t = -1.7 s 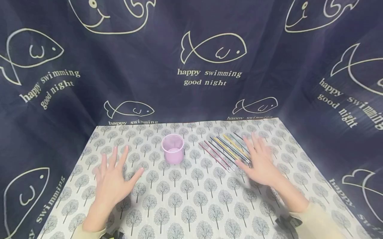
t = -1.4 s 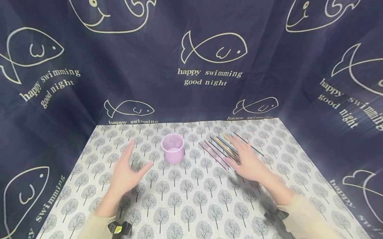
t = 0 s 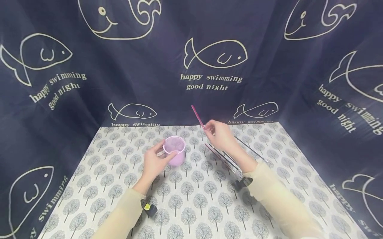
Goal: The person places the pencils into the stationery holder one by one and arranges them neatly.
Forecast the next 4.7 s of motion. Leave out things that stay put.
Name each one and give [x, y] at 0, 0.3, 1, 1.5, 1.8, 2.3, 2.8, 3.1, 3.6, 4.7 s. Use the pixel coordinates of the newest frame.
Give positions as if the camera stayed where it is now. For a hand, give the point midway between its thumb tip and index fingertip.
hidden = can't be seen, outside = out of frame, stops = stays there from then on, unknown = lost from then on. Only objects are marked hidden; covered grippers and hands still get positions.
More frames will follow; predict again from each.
red pencil: [202, 125] [184, 115] [168, 136] [168, 141] stops
red pencil: [220, 158] [220, 158] [220, 158] [220, 158] [220, 158] [220, 158] [220, 158] [220, 158] [212, 153] [191, 114]
right hand: [209, 131] [189, 123] [173, 139] [173, 144] [173, 145] [184, 134] [207, 129] [216, 134] [217, 152] [196, 116]

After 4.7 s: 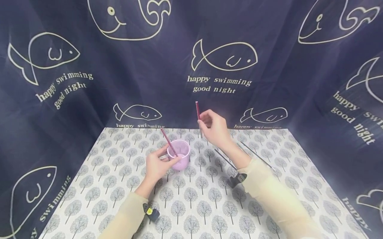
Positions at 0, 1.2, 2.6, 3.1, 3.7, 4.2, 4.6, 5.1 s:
red pencil: [200, 120] [174, 144] stops
dark blue pencil: [232, 161] [232, 161] [232, 161] [232, 161] [228, 160] [216, 133] [200, 120] [184, 127]
right hand: [203, 120] [176, 143] [220, 134] [226, 152] [226, 155] [217, 127] [203, 115] [188, 122]

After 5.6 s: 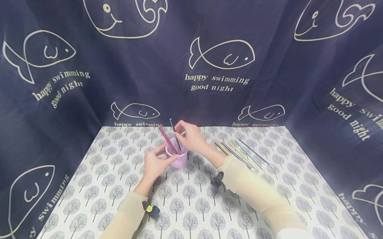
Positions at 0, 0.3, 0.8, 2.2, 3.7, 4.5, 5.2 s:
dark blue pencil: [231, 158] [231, 158] [231, 158] [231, 158] [228, 149] [196, 113] [177, 132]
right hand: [178, 132] [176, 135] [174, 137] [224, 134] [230, 148] [200, 116] [182, 134]

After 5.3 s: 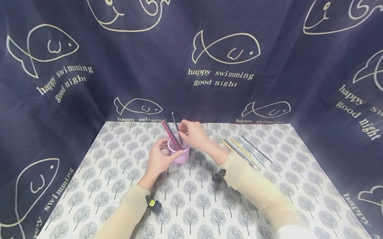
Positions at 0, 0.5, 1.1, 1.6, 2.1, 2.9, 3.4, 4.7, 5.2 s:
yellow pencil: [238, 155] [238, 155] [238, 155] [238, 155] [238, 155] [238, 153] [239, 148] [178, 131] [173, 137]
right hand: [182, 132] [180, 136] [189, 127] [223, 117] [233, 139] [237, 152] [233, 142] [181, 130] [176, 138]

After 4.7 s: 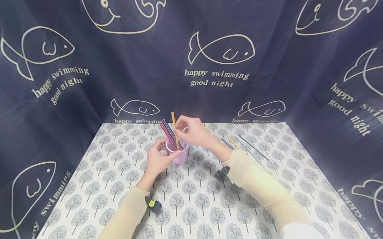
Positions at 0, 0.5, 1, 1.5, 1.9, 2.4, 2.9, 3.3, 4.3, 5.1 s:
yellow pencil: [176, 131] [170, 137] stops
dark blue pencil: [236, 151] [236, 151] [236, 151] [236, 151] [236, 151] [236, 151] [236, 151] [237, 152] [212, 126] [179, 123]
right hand: [179, 130] [174, 138] [172, 139] [175, 138] [200, 125] [224, 130] [233, 146] [235, 149] [215, 121] [183, 122]

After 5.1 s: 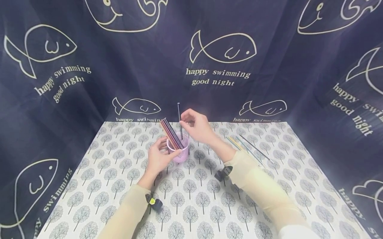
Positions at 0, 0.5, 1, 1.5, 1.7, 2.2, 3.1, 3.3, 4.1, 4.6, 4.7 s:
dark blue pencil: [180, 121] [174, 135] stops
right hand: [184, 121] [177, 136] [176, 137] [179, 134] [185, 128] [209, 122] [238, 139] [238, 145] [243, 147] [244, 148] [243, 145]

